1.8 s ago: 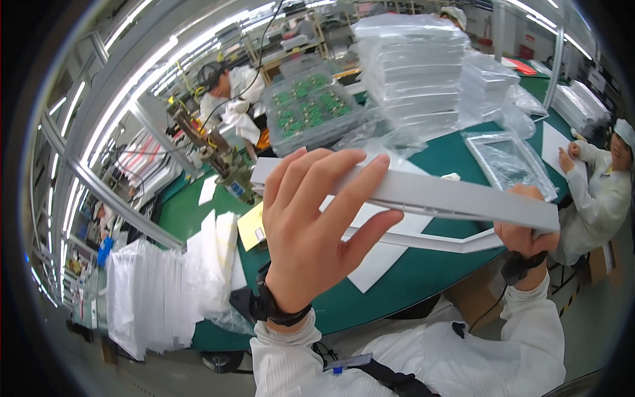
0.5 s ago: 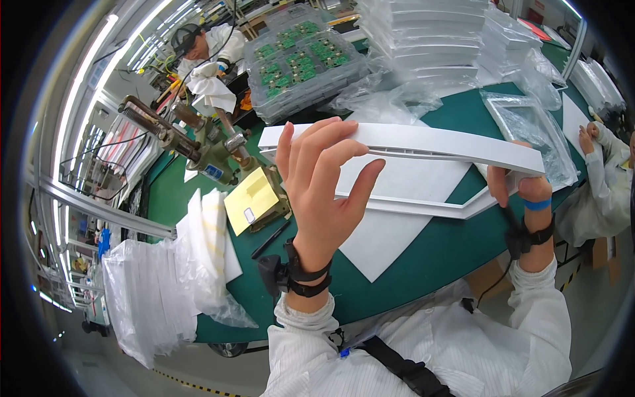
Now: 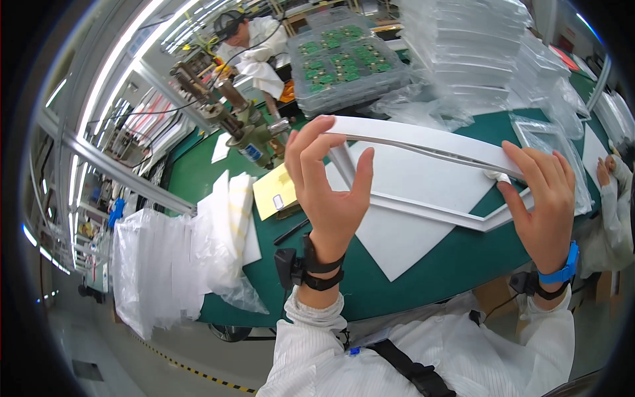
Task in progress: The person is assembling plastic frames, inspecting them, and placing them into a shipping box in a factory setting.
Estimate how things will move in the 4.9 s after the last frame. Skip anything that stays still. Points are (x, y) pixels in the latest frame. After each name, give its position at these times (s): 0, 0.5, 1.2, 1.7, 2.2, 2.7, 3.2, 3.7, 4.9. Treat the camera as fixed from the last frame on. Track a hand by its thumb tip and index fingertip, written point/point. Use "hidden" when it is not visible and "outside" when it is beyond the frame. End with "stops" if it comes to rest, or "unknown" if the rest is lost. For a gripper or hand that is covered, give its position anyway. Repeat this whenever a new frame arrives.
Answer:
white rectangular plastic frame: (422, 173) (416, 173) (435, 170) (440, 170) (434, 167) (430, 168) (429, 170) (433, 168) (439, 179)
left hand: (374, 155)/(351, 138) (346, 147)/(332, 135) (419, 168)/(408, 152) (431, 168)/(416, 157) (432, 166)/(417, 156) (421, 172)/(417, 161) (424, 171)/(418, 164) (422, 170)/(425, 141) (421, 186)/(432, 153)
right hand: (510, 186)/(511, 150) (512, 172)/(511, 144) (508, 172)/(508, 145) (478, 173)/(486, 137) (472, 172)/(484, 136) (459, 172)/(477, 144) (456, 173)/(479, 148) (463, 173)/(478, 146) (477, 191)/(480, 161)

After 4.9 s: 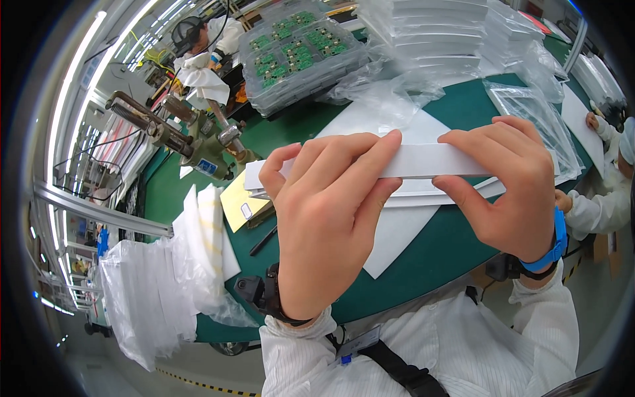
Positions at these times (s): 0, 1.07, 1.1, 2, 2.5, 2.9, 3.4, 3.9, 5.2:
white rectangular plastic frame: (407, 172) (357, 186) (356, 190) (413, 215) (450, 198) (442, 165) (546, 143) (595, 197) (615, 166)
left hand: (385, 183)/(393, 142) (296, 173)/(220, 140) (304, 178)/(231, 135) (379, 237)/(346, 134) (411, 230)/(408, 156) (391, 140)/(373, 92) (416, 175)/(426, 129) (483, 244)/(491, 246) (454, 346)/(464, 343)
right hand: (455, 179)/(456, 144) (493, 150)/(482, 121) (495, 151)/(484, 121) (531, 165)/(521, 129) (547, 171)/(538, 135) (547, 138)/(538, 108) (605, 187)/(593, 166) (597, 257)/(595, 242) (597, 197)/(595, 190)

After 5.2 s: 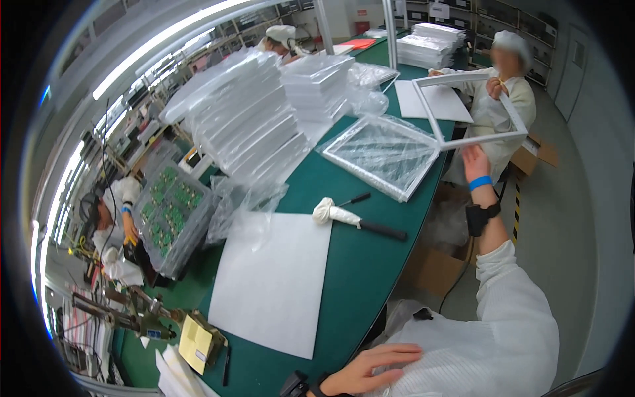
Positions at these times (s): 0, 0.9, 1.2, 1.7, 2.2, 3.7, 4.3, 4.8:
white rectangular plastic frame: (466, 107) (404, 77) stops
clear plastic bag: (248, 206) (248, 206) (248, 206) (248, 206) (248, 206) (246, 213) (292, 321) (299, 325)
left hand: (398, 370)/(408, 362) (271, 352)/(273, 347) (272, 356)/(274, 349) outside outside (289, 343)/(270, 327) (278, 352)/(267, 337) (300, 346)/(288, 336)
right hand: (475, 144)/(470, 141) (336, 286)/(327, 286) (332, 289)/(324, 284) (345, 313)/(325, 304) (344, 318)/(331, 312) (258, 230)/(254, 222) (316, 332)/(304, 317) (336, 343)/(321, 316)

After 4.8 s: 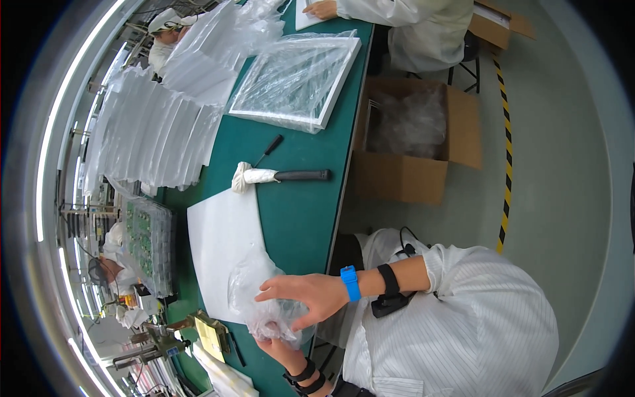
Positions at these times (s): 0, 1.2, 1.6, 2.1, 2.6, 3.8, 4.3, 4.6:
clear plastic bag: (265, 301) (240, 363) (256, 396) (244, 392) hidden hidden hidden hidden
open cardboard box: (415, 137) (415, 137) (415, 137) (415, 137) (408, 140) (420, 179) stops
crumpled plastic wrapping: (410, 123) (410, 123) (410, 123) (410, 123) (410, 123) (439, 169) (434, 173) (429, 155)
left hand: (272, 321)/(261, 313) (255, 376)/(245, 382) outside outside (223, 384)/(212, 385) (339, 287)/(331, 267) stops
right hand: (292, 317)/(262, 298) (265, 298)/(253, 293) (273, 291)/(267, 290) (306, 281)/(299, 284) (434, 167)/(434, 160) (425, 207)/(423, 180) (467, 202)/(468, 199) (421, 198)/(410, 192)

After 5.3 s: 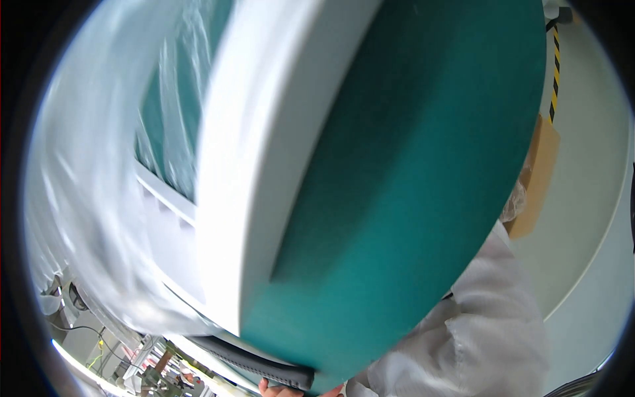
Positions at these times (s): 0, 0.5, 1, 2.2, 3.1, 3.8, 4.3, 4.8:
crumpled plastic wrapping: (514, 201) (480, 157) (499, 148) (479, 161) (479, 161) (479, 161) (479, 161) hidden
bagged bundle of thin white frames: (424, 165) (424, 165) (424, 165) (401, 152) (465, 163) (538, 324) hidden (126, 304)
left hand: (334, 393)/(330, 389) (334, 395)/(330, 392) (330, 389)/(332, 382) (339, 373)/(338, 366) (339, 375)/(338, 370) (341, 367)/(342, 367) (315, 396)/outside (270, 382)/(241, 381)
right hand: (409, 160)/(410, 156) (428, 172)/(428, 162) (494, 178)/(496, 167) (410, 146)/(407, 138) (456, 135)/(456, 135) (541, 205)/(533, 190) (609, 236)/(633, 216) (221, 230)/(163, 237)

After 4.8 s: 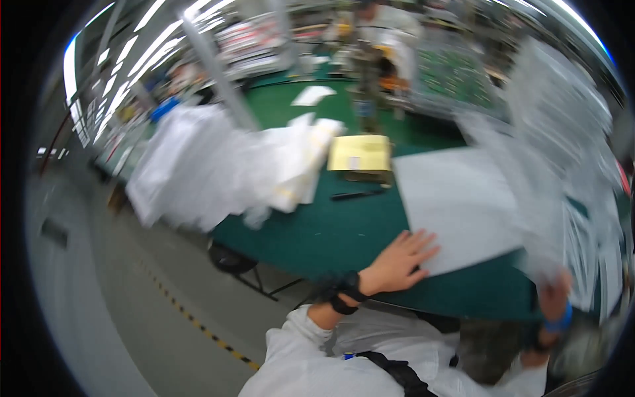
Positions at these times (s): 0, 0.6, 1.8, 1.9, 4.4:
bagged bundle of thin white frames: (521, 194) (474, 215) (485, 207) (471, 202) (456, 202)
left hand: (425, 269)/(440, 245) (417, 239)/(427, 228) (424, 201)/(424, 181) (411, 201)/(408, 185) (201, 393)/(213, 381)
right hand: (542, 282)/(549, 266) (485, 275)/(489, 258) (524, 274)/(527, 268) (523, 266)/(524, 261) (401, 289)/(399, 288)

